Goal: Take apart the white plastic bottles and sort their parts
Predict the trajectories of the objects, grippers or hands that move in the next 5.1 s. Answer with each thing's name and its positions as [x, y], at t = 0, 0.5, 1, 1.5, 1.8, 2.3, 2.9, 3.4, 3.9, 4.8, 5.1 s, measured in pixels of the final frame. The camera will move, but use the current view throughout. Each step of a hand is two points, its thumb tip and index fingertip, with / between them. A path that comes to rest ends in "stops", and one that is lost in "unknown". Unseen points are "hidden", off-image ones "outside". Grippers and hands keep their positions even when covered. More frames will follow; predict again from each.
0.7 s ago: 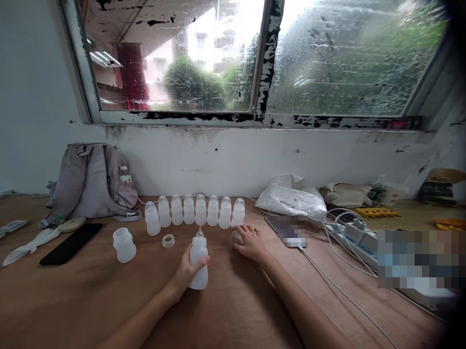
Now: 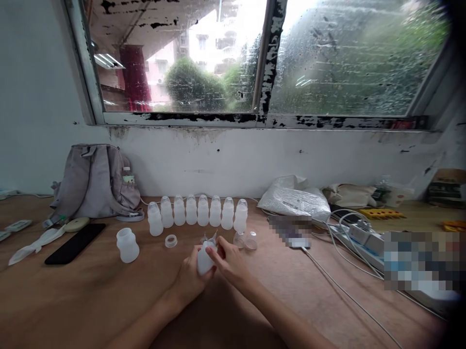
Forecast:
white plastic bottle: [205, 261] [207, 280] [209, 272] [203, 295] [193, 275] [202, 279] [201, 280] [190, 257] [143, 232] stops
white screw ring: [210, 245] [217, 254] [217, 255] [217, 257] [205, 243] [214, 251] [212, 249] [221, 240] [214, 250] [211, 247] [210, 252]
clear silicone nipple: [215, 238] [222, 248] [221, 250] [222, 250] [208, 234] [217, 244] [216, 241] [226, 236] [219, 245] [217, 245] [215, 251]
left hand: [214, 266]/[208, 252] [219, 284]/[219, 269] [220, 279]/[219, 263] [213, 283]/[223, 281] [199, 260]/[213, 261] [203, 250]/[220, 268] [203, 252]/[215, 261] [190, 248]/[193, 236] [149, 223]/[141, 218] [195, 243]/[191, 228] [211, 260]/[213, 244]
right hand: [210, 248]/[215, 249] [209, 248]/[225, 261] [207, 250]/[218, 263] [212, 254]/[216, 261] [223, 234]/[220, 242] [219, 238]/[220, 248] [220, 238]/[215, 240] [227, 233]/[224, 231] [221, 240]/[216, 241] [219, 241]/[216, 245] [214, 245]/[214, 247]

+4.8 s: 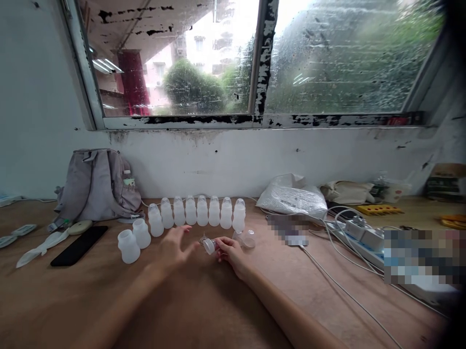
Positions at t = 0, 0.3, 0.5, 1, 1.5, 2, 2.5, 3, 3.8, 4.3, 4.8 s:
white plastic bottle: [156, 222] [156, 222] [156, 222] [156, 222] [156, 222] [156, 222] [156, 222] [157, 222] [200, 250] [207, 269] [199, 268]
white screw ring: [209, 246] [208, 251] [206, 255] [201, 253] [187, 241] [183, 240] stops
clear silicone nipple: [215, 244] [213, 250] [211, 253] [210, 252] [213, 243] stops
clear dome cap: [153, 208] [153, 208] [153, 208] [153, 208] [153, 208] [153, 208] [153, 208] [155, 208] [205, 236] [216, 238] [222, 236]
white screw ring: hidden hidden hidden hidden hidden hidden hidden hidden [203, 242] [214, 245] [211, 245]
left hand: [193, 243]/[190, 228] [210, 259]/[212, 244] [208, 264]/[210, 248] [203, 260]/[204, 247] [188, 246]/[186, 237] [183, 244]/[182, 236] [182, 235]/[181, 224] [157, 211]/[151, 203] [204, 248]/[201, 230] [220, 264]/[218, 257] [205, 257]/[217, 259]
right hand: [217, 240]/[214, 244] [212, 244]/[212, 246] [209, 250]/[210, 251] [215, 253]/[207, 251] [218, 246]/[214, 237] [217, 242]/[214, 234] [224, 240]/[223, 226] [223, 245]/[223, 228] [219, 239]/[216, 227] [218, 234]/[214, 234] unknown

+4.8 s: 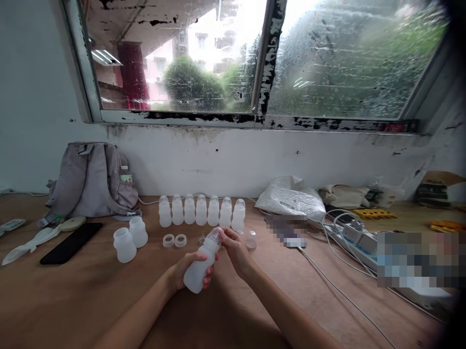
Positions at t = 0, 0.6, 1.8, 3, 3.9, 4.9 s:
white plastic bottle: [199, 269] [196, 266] [199, 263] [205, 275] [194, 243] [153, 224]
clear dome cap: [223, 236] [229, 235] hidden hidden hidden [235, 239]
white screw ring: [211, 244] [202, 241] [202, 240] [215, 250] [217, 248] [215, 253]
clear silicone nipple: hidden [205, 233] [204, 231] [218, 242] [222, 243] [219, 249]
left hand: [206, 257]/[217, 259] [203, 250]/[210, 252] [212, 254]/[207, 248] [213, 254]/[216, 255] [197, 244]/[193, 223] [157, 221]/[152, 206]

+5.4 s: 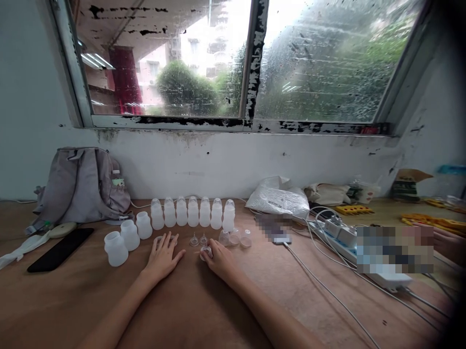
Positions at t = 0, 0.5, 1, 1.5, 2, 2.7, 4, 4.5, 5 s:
white screw ring: [205, 253] [193, 256] [190, 258] [182, 241] stops
clear silicone nipple: [208, 249] [197, 254] [197, 256] [213, 240] stops
clear dome cap: [156, 203] [156, 203] [156, 203] [156, 203] [156, 203] [156, 203] [156, 203] [156, 203] [167, 211]
left hand: [185, 252]/[180, 235] [196, 265]/[197, 248] [194, 264]/[196, 251] [182, 246]/[181, 234] [184, 250]/[186, 239] [184, 251]/[183, 238] [182, 250]/[176, 236] [177, 236]/[173, 219] [161, 203]/[154, 198]
right hand: [204, 251]/[207, 248] [199, 254]/[198, 255] [200, 259]/[194, 255] [214, 243]/[212, 237] [216, 242]/[214, 236] [215, 239]/[214, 238] [214, 240]/[212, 235] [215, 239]/[214, 232] [220, 237]/[217, 229]

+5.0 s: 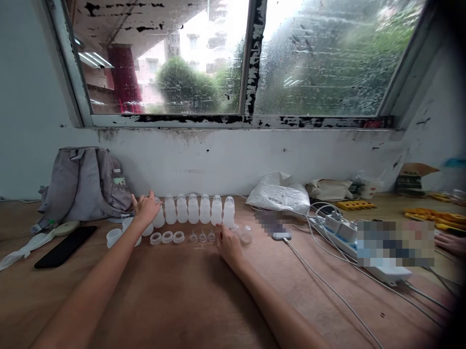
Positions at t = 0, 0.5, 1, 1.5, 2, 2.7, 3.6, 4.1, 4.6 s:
white plastic bottle: [158, 215] [182, 238] [190, 244] [200, 265] [197, 262] [201, 262] [206, 272] [207, 271] [202, 261]
clear dome cap: [166, 209] [181, 221] [189, 226] [207, 233] [208, 231] [208, 231] [251, 246] stops
white screw ring: hidden hidden [190, 232] [205, 241] [206, 239] [207, 239] [210, 246] [211, 247] [207, 243]
left hand: [161, 201]/[154, 197] [186, 223]/[181, 214] [199, 245]/[193, 236] [208, 254]/[209, 255] [199, 249]/[210, 254] [210, 258]/[210, 254] [215, 263]/[214, 258] [216, 265]/[214, 260] [213, 261]/[208, 251]
right hand: [220, 233]/[216, 226] [220, 232]/[215, 227] [213, 231]/[210, 228] [210, 228]/[203, 234] [212, 227]/[203, 231] [212, 227]/[207, 231] [248, 244]/[250, 236] [244, 241]/[250, 235] [198, 239]/[208, 249]

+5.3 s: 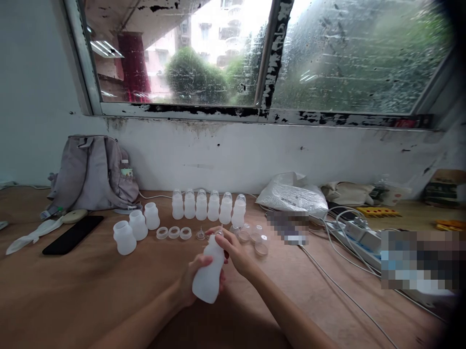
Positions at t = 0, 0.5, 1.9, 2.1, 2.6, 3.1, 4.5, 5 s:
white plastic bottle: [209, 274] [203, 265] [165, 212] stops
white plastic bottle: [178, 205] [178, 205] [178, 205] [178, 205] [178, 205] [178, 205] [181, 200] [228, 295]
white screw ring: [217, 242] [216, 241] [212, 257] [212, 257] [196, 262] [162, 254] [159, 246] [159, 246]
clear silicone nipple: [220, 234] [220, 234] [215, 251] [214, 252] [201, 261] [202, 250] [202, 244] [202, 244]
left hand: [209, 253]/[221, 260] [207, 245]/[220, 253] [170, 209]/[168, 197] [173, 208]/[172, 194] [206, 273]/[204, 251] [168, 255]/[167, 245] [182, 192]/[180, 187] [218, 260]/[224, 259]
right hand: [215, 235]/[210, 239] [223, 227]/[223, 239] [211, 249]/[212, 249] [209, 254]/[213, 251] [202, 257]/[201, 260] [206, 251]/[205, 244] [226, 244]/[222, 241] [229, 242]/[224, 240]

